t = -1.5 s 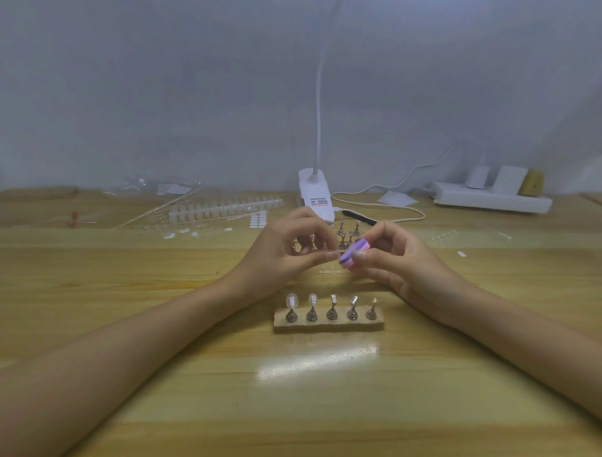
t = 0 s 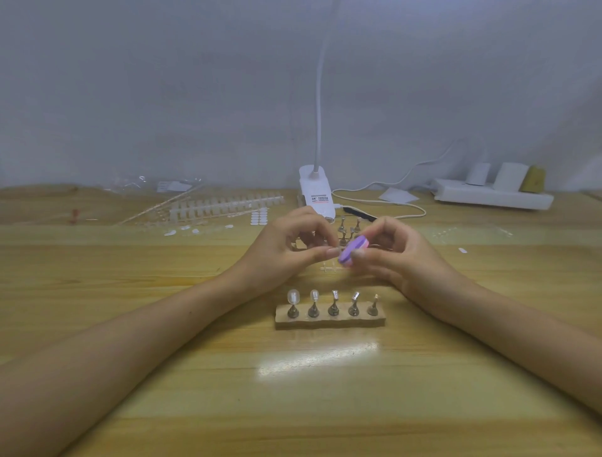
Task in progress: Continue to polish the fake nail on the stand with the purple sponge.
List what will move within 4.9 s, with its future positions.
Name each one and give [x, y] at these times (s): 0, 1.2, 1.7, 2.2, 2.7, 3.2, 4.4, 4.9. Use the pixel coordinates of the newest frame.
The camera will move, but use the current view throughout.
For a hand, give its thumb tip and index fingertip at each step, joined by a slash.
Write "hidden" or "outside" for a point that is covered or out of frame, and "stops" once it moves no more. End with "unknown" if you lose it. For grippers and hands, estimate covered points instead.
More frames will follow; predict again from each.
purple buffing sponge: [353, 250] [353, 255] [345, 265] [345, 264] [343, 268] [349, 253] [352, 251] [346, 261]
right hand: [351, 258]/[359, 244] [349, 263]/[359, 249] [343, 266]/[353, 251] [344, 272]/[351, 255] [346, 269]/[353, 253] [350, 261]/[357, 246] [354, 257]/[360, 243] [346, 270]/[354, 253]

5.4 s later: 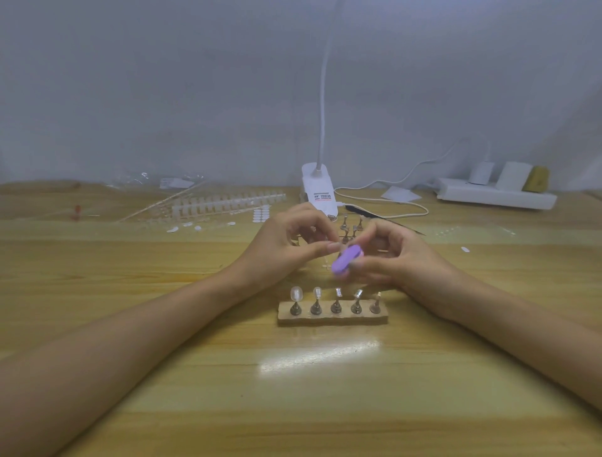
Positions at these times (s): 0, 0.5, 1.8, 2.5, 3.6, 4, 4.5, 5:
purple buffing sponge: [346, 260] [357, 243] [354, 250] [350, 261] [348, 267] [349, 264] [350, 261] [353, 252]

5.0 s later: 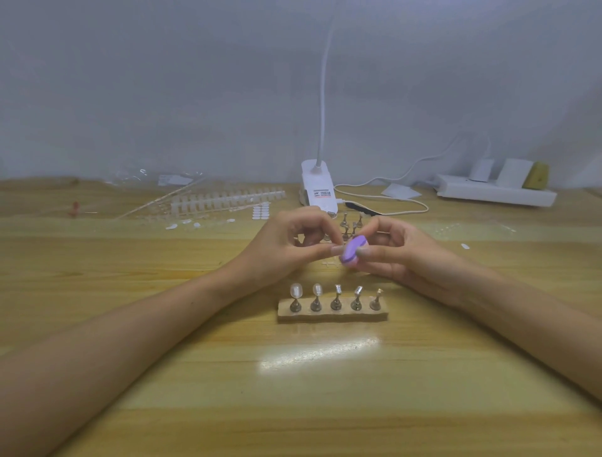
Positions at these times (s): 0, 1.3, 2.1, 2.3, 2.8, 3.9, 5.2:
purple buffing sponge: [353, 249] [350, 261] [357, 246] [356, 248] [356, 248] [351, 255] [353, 252]

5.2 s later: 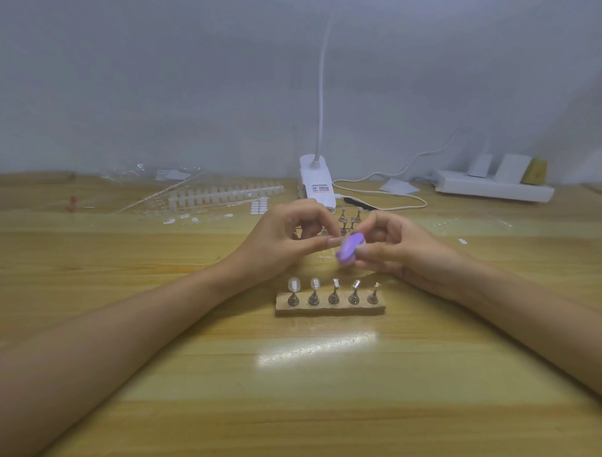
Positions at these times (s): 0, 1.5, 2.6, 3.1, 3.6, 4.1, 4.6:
purple buffing sponge: [351, 247] [375, 261] stops
clear fake nail: [342, 239] [353, 243] [333, 286] stops
left hand: [340, 240]/[336, 240] [362, 252]/[352, 215] [341, 293]/[346, 241] [341, 294]/[344, 238] [323, 232]/[324, 218] [337, 264]/[335, 248] [352, 267]/[336, 248]
right hand: [354, 251]/[355, 236] [359, 261]/[354, 244] [328, 275]/[337, 283] [325, 274]/[332, 262] [386, 225]/[384, 211] [360, 264]/[361, 259] [358, 267]/[351, 257]

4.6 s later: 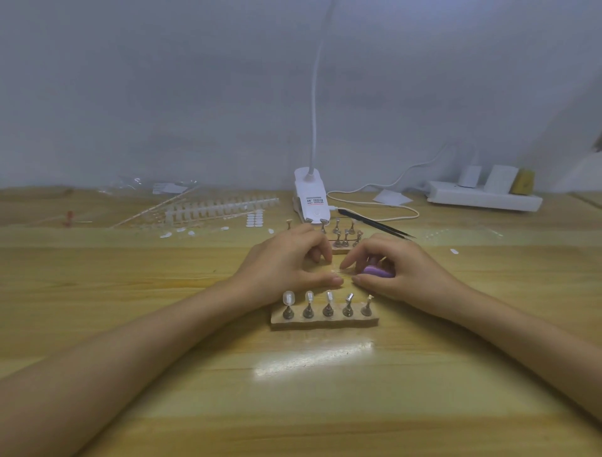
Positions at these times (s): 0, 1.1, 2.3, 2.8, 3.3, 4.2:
purple buffing sponge: [377, 271] [377, 271] [377, 271] [377, 271] [377, 271] [354, 254]
clear fake nail: hidden [335, 264] [336, 257] [329, 253] [324, 239] [333, 247]
left hand: [346, 279]/[331, 260] [333, 263]/[329, 258] [337, 256]/[329, 257] [330, 256]/[317, 262] [326, 241]/[315, 244] [332, 247]/[328, 249]
right hand: [353, 278]/[345, 269] [354, 270]/[349, 266] [360, 267]/[355, 265] [354, 270]/[356, 271] [357, 266]/[352, 267] [352, 253]/[357, 244]

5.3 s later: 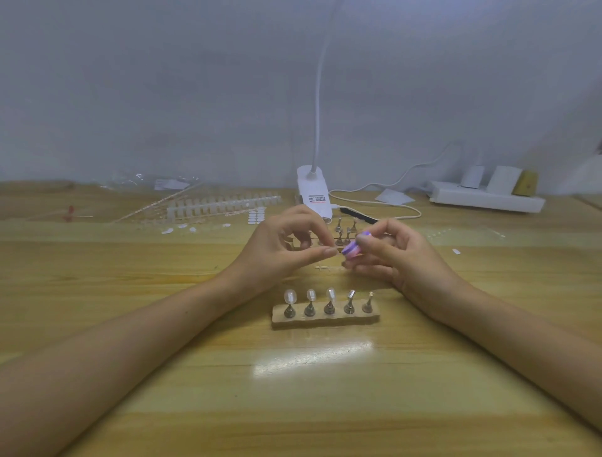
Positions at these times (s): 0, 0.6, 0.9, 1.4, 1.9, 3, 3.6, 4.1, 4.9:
purple buffing sponge: [356, 245] [343, 263] [354, 246] [354, 250] [345, 262] [354, 249] [350, 252] [348, 253] [339, 267]
right hand: [354, 243]/[356, 243] [342, 251]/[345, 254] [352, 244]/[353, 246] [351, 243]/[351, 246] [344, 250]/[350, 250] [350, 241]/[356, 245] [346, 246]/[352, 247] [346, 248]/[352, 250] [338, 255]/[346, 255]

